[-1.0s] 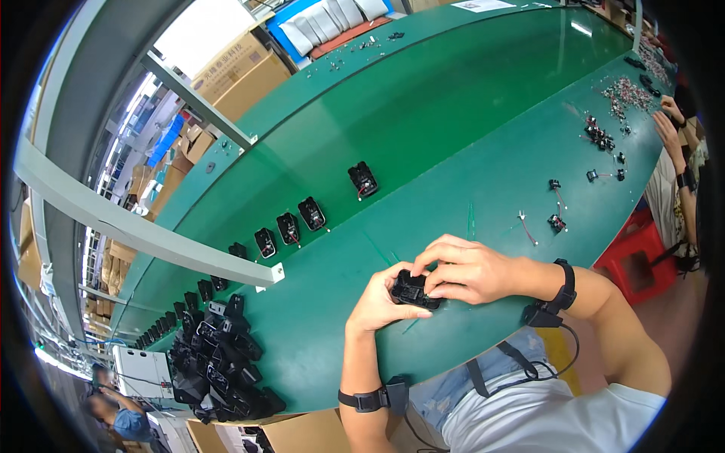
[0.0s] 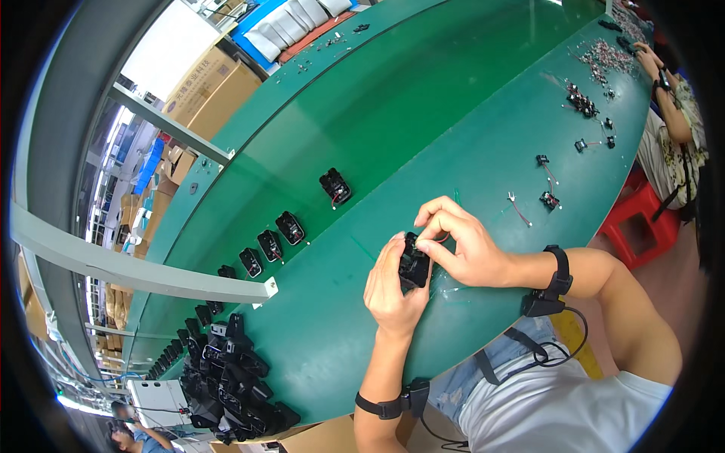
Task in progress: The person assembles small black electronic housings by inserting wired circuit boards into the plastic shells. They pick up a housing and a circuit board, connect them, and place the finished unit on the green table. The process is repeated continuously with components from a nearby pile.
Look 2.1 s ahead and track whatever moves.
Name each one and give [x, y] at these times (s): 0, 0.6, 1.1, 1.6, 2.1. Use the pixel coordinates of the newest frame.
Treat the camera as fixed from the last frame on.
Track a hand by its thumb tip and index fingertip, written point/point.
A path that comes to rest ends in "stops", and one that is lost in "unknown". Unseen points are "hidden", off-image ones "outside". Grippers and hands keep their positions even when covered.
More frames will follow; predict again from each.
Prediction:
black plastic housing with wired circuit board: [413, 263] [420, 263] [422, 269] [424, 265] [397, 266]
left hand: [425, 254]/[399, 240] [414, 252]/[408, 236] [438, 260]/[414, 245] [444, 263]/[416, 242] [405, 261]/[376, 222]
right hand: [422, 248]/[428, 243] [420, 254]/[427, 243] [422, 260]/[426, 256] [427, 255]/[415, 253] [435, 281]/[417, 260]

